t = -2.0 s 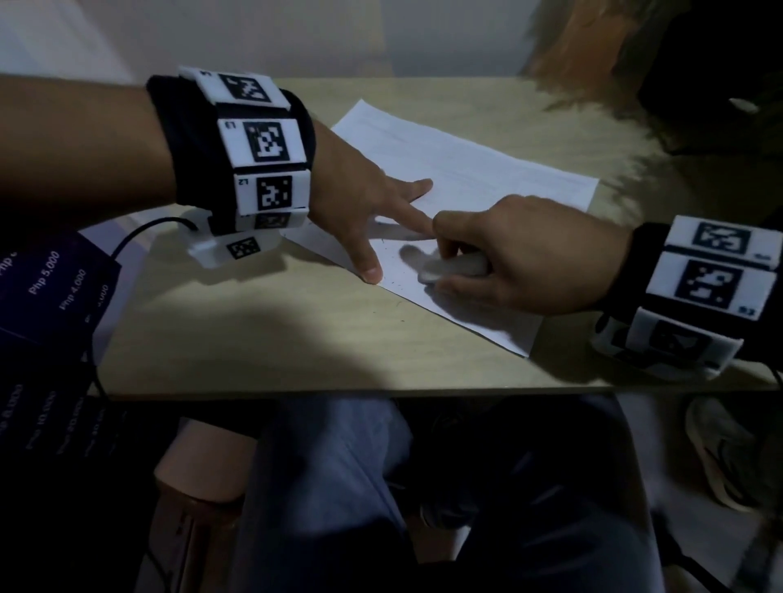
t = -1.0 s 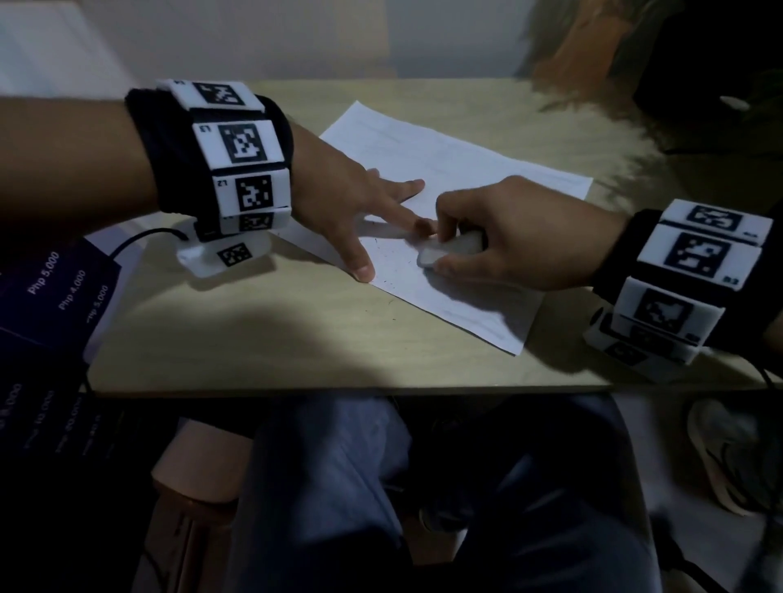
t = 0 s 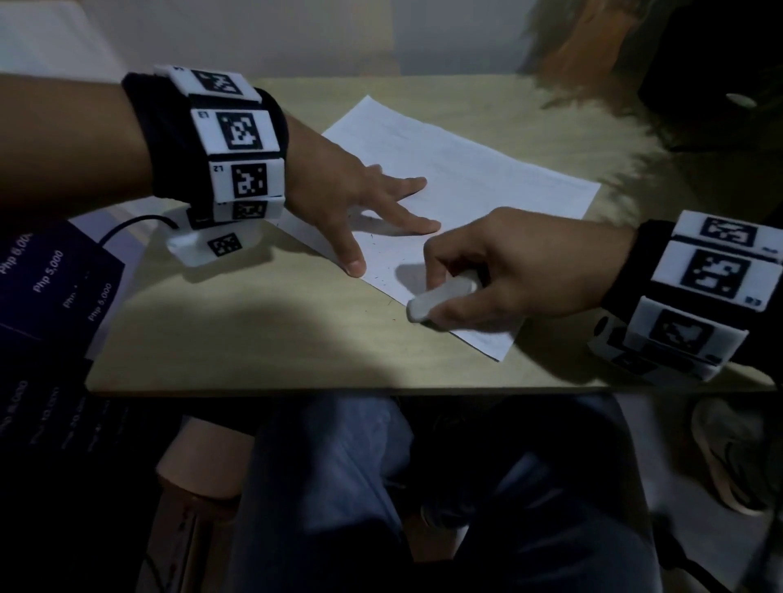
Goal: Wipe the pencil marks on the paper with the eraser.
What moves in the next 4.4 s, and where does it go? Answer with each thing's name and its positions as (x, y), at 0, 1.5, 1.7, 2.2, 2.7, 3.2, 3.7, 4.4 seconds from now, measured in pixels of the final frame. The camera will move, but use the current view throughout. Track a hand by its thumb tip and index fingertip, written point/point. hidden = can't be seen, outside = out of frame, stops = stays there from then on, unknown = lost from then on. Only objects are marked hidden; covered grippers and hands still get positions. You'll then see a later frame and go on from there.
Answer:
white eraser: (442, 296) (456, 253) (445, 285) (446, 273) (450, 256) (445, 293) (444, 234) (446, 262)
left hand: (361, 272)/(435, 220) (375, 279)/(438, 216) stops
right hand: (428, 313)/(446, 290) (431, 267)/(453, 249) (432, 300)/(449, 278) (429, 293)/(447, 272) (426, 272)/(456, 254) (431, 311)/(450, 287) (426, 248)/(436, 228) (431, 277)/(442, 258)

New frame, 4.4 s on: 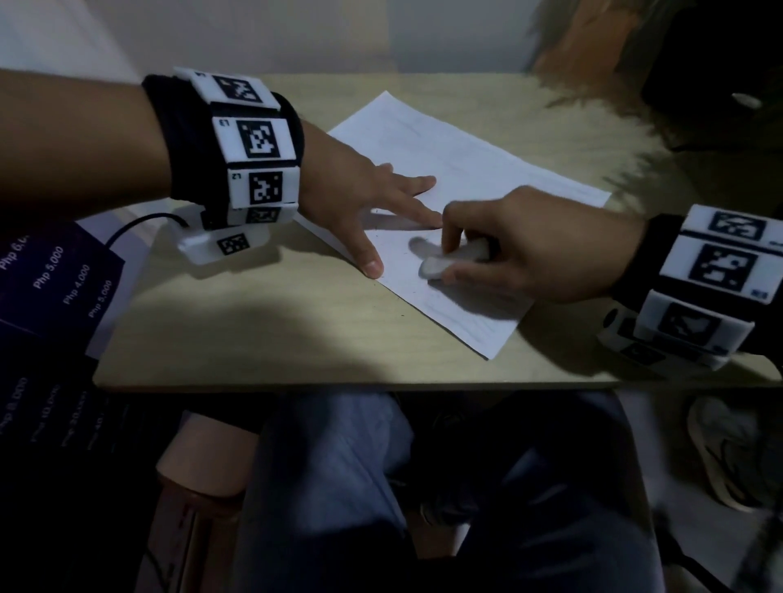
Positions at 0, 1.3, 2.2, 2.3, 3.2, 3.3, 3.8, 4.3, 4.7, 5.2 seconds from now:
white eraser: (455, 258) (439, 256) (438, 253) (435, 245) (442, 269) (417, 271) (444, 272) (448, 246) (442, 289) (450, 259)
white sheet of paper: (445, 213) (429, 206) stops
left hand: (382, 276)/(443, 216) (370, 268)/(434, 211) (368, 271)/(431, 213) (366, 269)/(429, 214) (368, 269)/(434, 209) (368, 269)/(433, 208) (383, 279)/(429, 212) stops
right hand: (440, 273)/(450, 254) (425, 269)/(440, 249) (421, 267)/(441, 249) (415, 259)/(437, 239) (418, 280)/(426, 279) (404, 274)/(408, 274) (432, 284)/(432, 268) (427, 258)/(442, 243) (434, 295)/(438, 281) (430, 276)/(442, 258)

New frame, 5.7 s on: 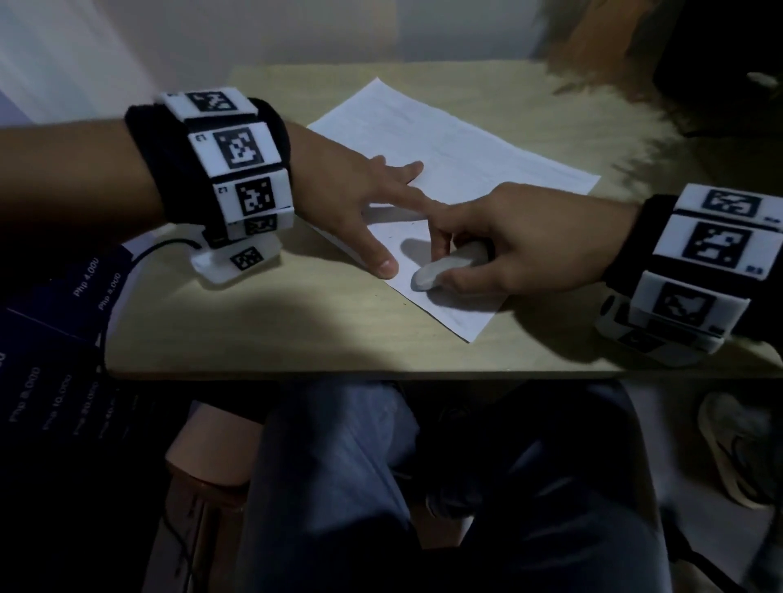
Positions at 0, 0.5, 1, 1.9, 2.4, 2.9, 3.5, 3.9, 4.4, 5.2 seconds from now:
white eraser: (449, 265) (449, 267) (441, 264) (449, 243) (441, 263) (455, 218) (453, 235) (444, 261) (455, 228) (455, 252)
left hand: (392, 276)/(449, 209) (400, 279)/(454, 217) (403, 277)/(450, 215) (403, 256)/(448, 209) (401, 260)/(444, 200) (400, 248)/(437, 199) stops
right hand: (431, 282)/(444, 261) (430, 278)/(441, 260) (429, 280)/(431, 261) (427, 256)/(441, 238) (430, 276)/(433, 262) (433, 232)/(443, 210) (437, 249)/(451, 232) (435, 272)/(447, 254) (434, 240)/(456, 222) (436, 265)/(462, 247)

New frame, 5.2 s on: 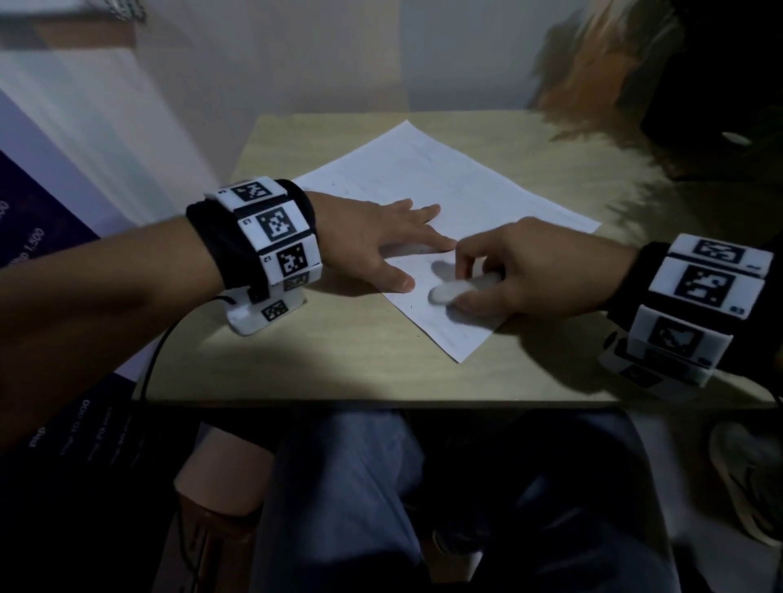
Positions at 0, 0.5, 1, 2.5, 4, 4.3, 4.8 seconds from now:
white eraser: (465, 289) (461, 303) (467, 268) (440, 252) (464, 286) (463, 287) (453, 303)
left hand: (412, 286)/(451, 238) (413, 289)/(450, 240) (415, 289)/(452, 238) (398, 271)/(443, 231) (417, 295)/(445, 228) (414, 300)/(444, 231) (412, 300)/(444, 232)
right hand: (448, 300)/(471, 284) (446, 318)/(467, 297) (444, 282)/(457, 260) (417, 262)/(439, 240) (453, 297)/(467, 281) (449, 299)/(467, 283) (442, 310)/(444, 295)

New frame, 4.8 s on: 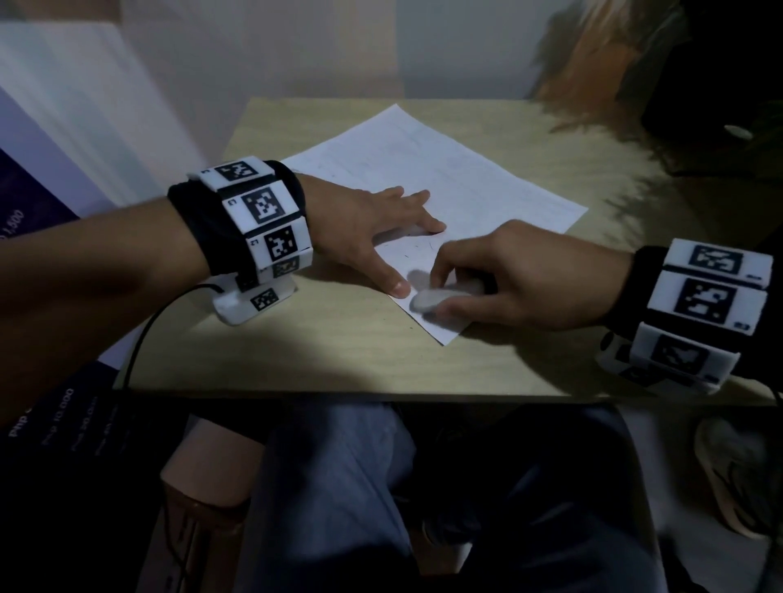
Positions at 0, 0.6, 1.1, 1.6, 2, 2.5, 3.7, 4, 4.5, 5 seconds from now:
white eraser: (448, 295) (449, 296) (457, 281) (457, 296) (458, 264) (453, 298) (460, 302) (459, 298) (460, 278) (452, 301)
right hand: (437, 302)/(439, 287) (437, 308)/(442, 295) (444, 296)/(448, 278) (438, 310)/(455, 296) (438, 280)/(452, 266) (438, 317)/(451, 298) (445, 323)/(461, 300) (443, 318)/(460, 297) (442, 299)/(459, 276) (437, 316)/(452, 298)

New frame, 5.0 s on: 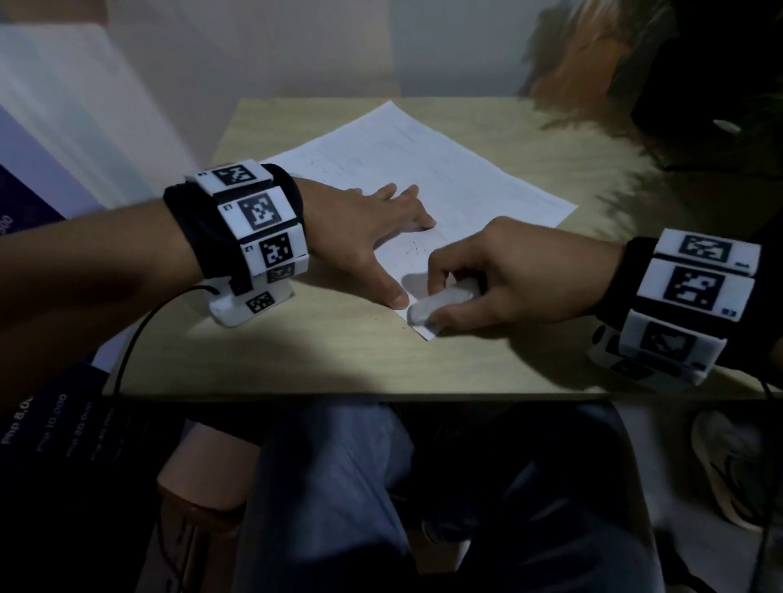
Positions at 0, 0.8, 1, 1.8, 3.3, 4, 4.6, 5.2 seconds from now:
white eraser: (443, 300) (462, 300) (466, 259) (450, 304) (448, 303) (453, 259) (460, 252) (473, 254)
white sheet of paper: (415, 208) (414, 204) (392, 199) (392, 200) (391, 201) (390, 200) (377, 193) (378, 193)
left hand: (407, 302)/(428, 217) (407, 297)/(425, 212) (417, 282)/(415, 202) (408, 300)/(453, 243) (409, 302)/(457, 242) (412, 305)/(452, 241) (408, 293)/(440, 229) (409, 293)/(439, 229)
right hand: (427, 315)/(443, 297) (442, 320)/(462, 296) (447, 271)/(464, 257) (430, 319)/(463, 295) (430, 323)/(457, 296) (427, 272)/(457, 260) (433, 259)/(459, 247) (448, 265)/(475, 251)

